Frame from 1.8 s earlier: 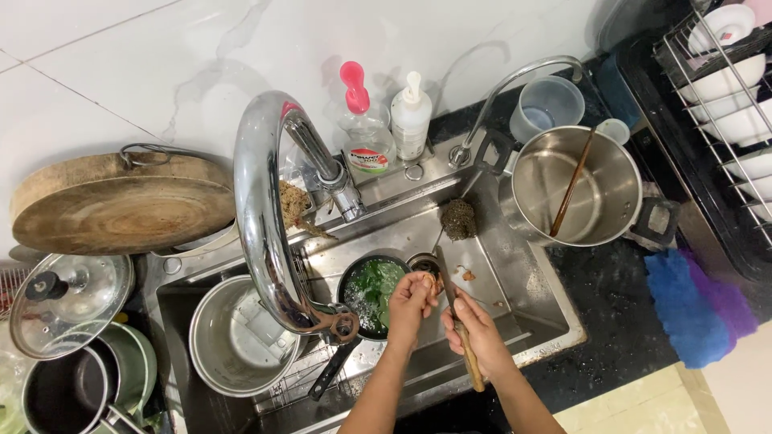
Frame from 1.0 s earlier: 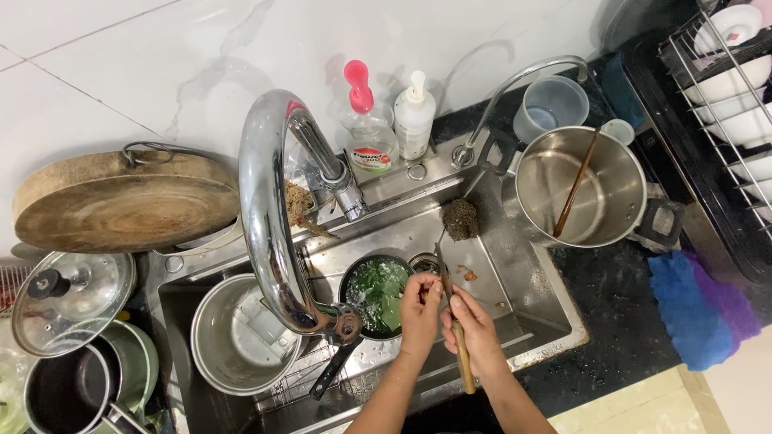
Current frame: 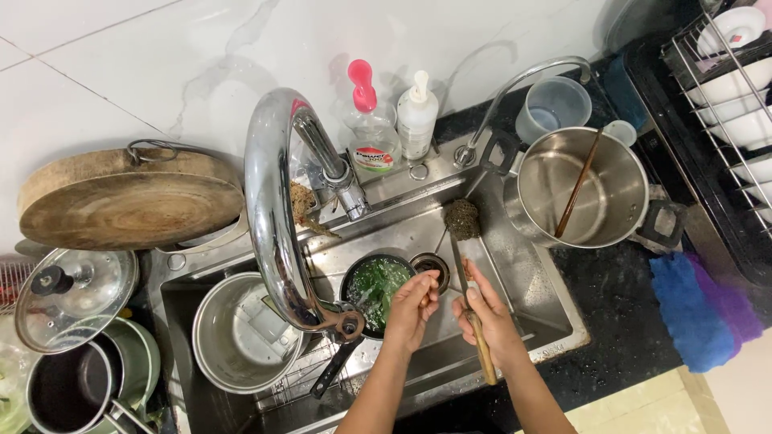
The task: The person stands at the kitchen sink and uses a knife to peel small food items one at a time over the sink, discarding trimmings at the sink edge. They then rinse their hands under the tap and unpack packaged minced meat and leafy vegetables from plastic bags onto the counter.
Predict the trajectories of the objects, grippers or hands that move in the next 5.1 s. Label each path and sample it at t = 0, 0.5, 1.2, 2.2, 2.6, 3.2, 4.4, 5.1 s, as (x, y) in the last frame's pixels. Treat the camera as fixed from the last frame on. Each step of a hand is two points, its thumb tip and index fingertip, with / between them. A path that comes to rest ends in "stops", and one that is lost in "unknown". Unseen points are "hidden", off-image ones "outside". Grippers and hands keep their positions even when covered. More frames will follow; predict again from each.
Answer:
knife with wooden handle: (472, 313) (463, 321) (458, 321) (481, 328) (467, 335) (459, 329) (449, 321) (467, 335)
small shallot clove: (434, 282) (441, 286) (439, 284) (434, 303) (440, 294) (440, 294) (424, 305) (436, 298)
left hand: (427, 280)/(435, 275) (435, 283)/(441, 279) (437, 287)/(439, 275) (431, 306)/(436, 294) (437, 298)/(439, 289) (434, 300)/(437, 289) (426, 295)/(435, 293) (432, 301)/(435, 290)
right hand: (471, 290)/(461, 273) (460, 302)/(448, 286) (454, 304)/(445, 284) (475, 308)/(469, 290) (459, 314)/(449, 294) (458, 308)/(442, 302) (440, 324)/(440, 296) (461, 308)/(453, 295)

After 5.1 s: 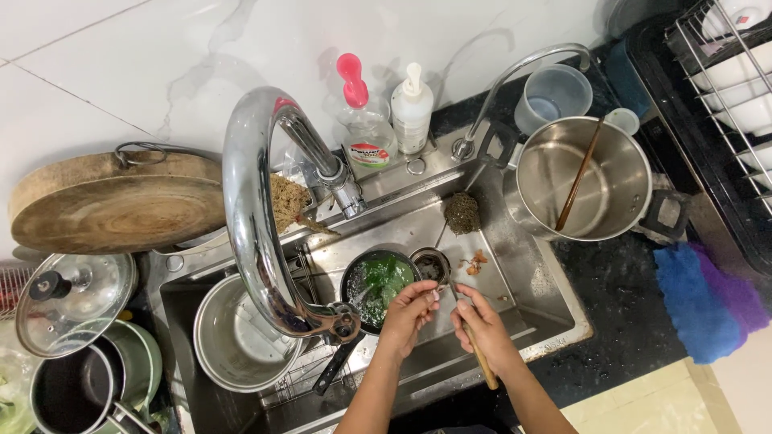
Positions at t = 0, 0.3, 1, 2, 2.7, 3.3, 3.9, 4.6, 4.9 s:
knife with wooden handle: (467, 329) (459, 326) (456, 323) (467, 324) (494, 329) (483, 317) (480, 340) (449, 346) (447, 349)
small reddish shallot: hidden hidden hidden hidden hidden hidden hidden (396, 322) (412, 307)
left hand: (431, 295)/(435, 285) (432, 293)/(434, 285) (429, 289)/(431, 280) (414, 303)/(420, 298) (259, 406)/(259, 407) (251, 395)/(254, 390) (260, 397)/(260, 400) (394, 326)/(401, 309) (407, 313)/(416, 297)
right hand: (461, 303)/(453, 289) (458, 308)/(444, 289) (452, 303)/(437, 294) (463, 307)/(454, 305) (480, 306)/(476, 300) (475, 315)/(475, 318) (466, 322)/(471, 335) (443, 328)/(438, 310) (443, 330)/(433, 309)

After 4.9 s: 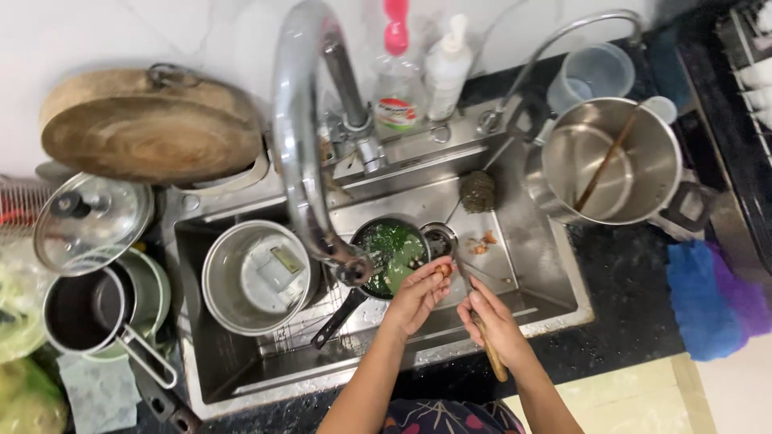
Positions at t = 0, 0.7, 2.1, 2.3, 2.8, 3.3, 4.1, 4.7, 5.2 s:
knife with wooden handle: (475, 313) (467, 296) (482, 302) (483, 303) (468, 289) (470, 292) (493, 295) (484, 299) (483, 299)
small reddish shallot: (444, 270) (435, 273) (454, 266) (455, 262) (446, 266) (448, 260) (458, 259) (464, 261) (472, 258)
left hand: (438, 275)/(448, 262) (446, 272)/(452, 264) (447, 266)/(451, 259) (450, 262)/(456, 255) (447, 267)/(454, 256) (448, 261)/(451, 253) (454, 262)/(458, 250) (460, 260)/(466, 251) (473, 260)/(472, 248)
right hand: (475, 294)/(465, 275) (455, 299)/(459, 267) (469, 285)/(464, 267) (471, 283)/(465, 261) (457, 291)/(459, 260) (459, 280)/(459, 258) (494, 274)/(484, 260) (479, 280)/(472, 263) (482, 271)/(476, 261)

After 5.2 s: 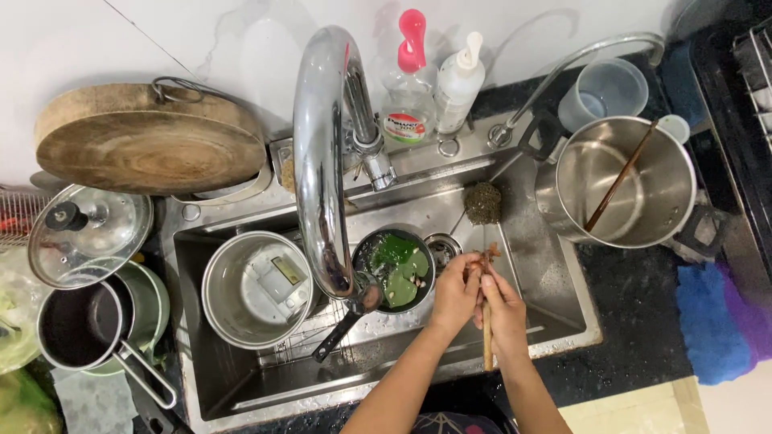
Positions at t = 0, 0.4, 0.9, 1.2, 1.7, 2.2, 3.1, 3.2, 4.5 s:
knife with wooden handle: (486, 307) (522, 310) (510, 306) (485, 306) (478, 306) (490, 301) (485, 313) stops
small reddish shallot: (475, 266) (461, 254) (442, 238) (459, 264) (460, 273) (475, 279) (461, 269) stops
left hand: (477, 268)/(475, 257) (402, 213)/(408, 234) (436, 225)/(449, 223) (453, 261)/(463, 253) (452, 267)/(459, 265) (466, 284)/(473, 267) (457, 268)/(459, 263) stops
right hand: (485, 279)/(478, 269) (514, 285)/(522, 265) (509, 283)/(499, 268) (484, 290)/(479, 264) (477, 286)/(460, 276) (493, 282)/(477, 267) (474, 297)/(470, 271) (473, 297)/(470, 271) (481, 292)/(467, 272)

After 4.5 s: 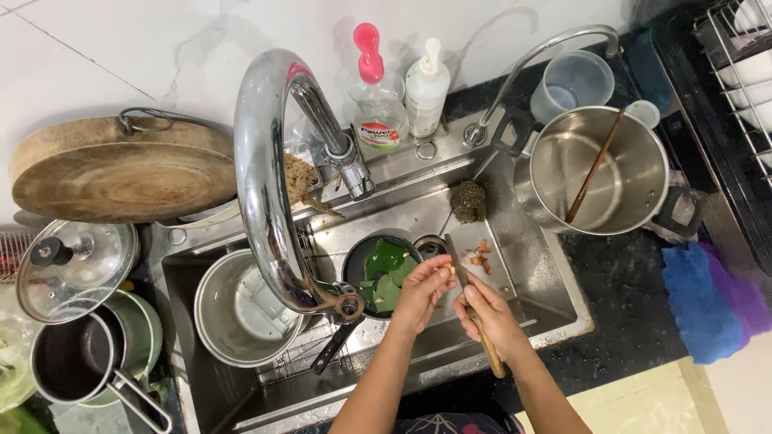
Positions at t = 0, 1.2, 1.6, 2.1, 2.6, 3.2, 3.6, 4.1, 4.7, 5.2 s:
knife with wooden handle: (472, 309) (482, 305) (474, 307) (479, 306) (477, 309) (473, 308) (477, 307) (500, 309) (481, 313) (482, 308)
left hand: (445, 271)/(449, 258) (443, 273)/(447, 259) (441, 270)/(450, 259) (443, 270)/(447, 259) (449, 273)/(449, 267) (446, 271)/(451, 265) (433, 266)/(445, 259) (398, 290)/(406, 280) (446, 264)/(460, 258) (452, 267)/(458, 260)
right hand: (468, 289)/(454, 270) (480, 282)/(469, 266) (475, 287)/(457, 289) (478, 286)/(467, 265) (477, 286)/(459, 278) (473, 290)/(455, 279) (476, 285)/(458, 271) (493, 286)/(492, 266) (466, 295)/(464, 270) (478, 291)/(472, 265)

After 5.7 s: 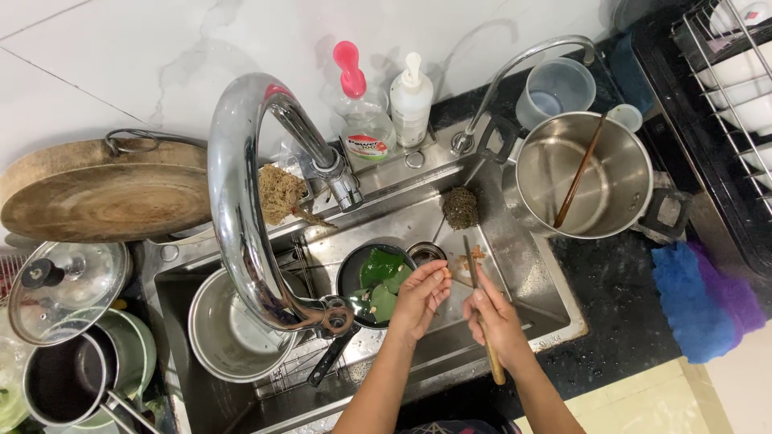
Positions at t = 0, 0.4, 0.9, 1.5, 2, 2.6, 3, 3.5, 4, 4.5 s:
knife with wooden handle: (481, 313) (472, 317) (471, 320) (477, 308) (471, 311) (472, 315) (470, 318) (471, 313) (466, 315) (464, 318)
right hand: (478, 293)/(474, 266) (468, 297)/(457, 275) (460, 298)/(455, 274) (475, 289)/(471, 265) (470, 292)/(455, 276) (469, 296)/(453, 281) (464, 298)/(452, 278) (468, 293)/(453, 276) (461, 297)/(450, 276) (460, 299)/(454, 274)

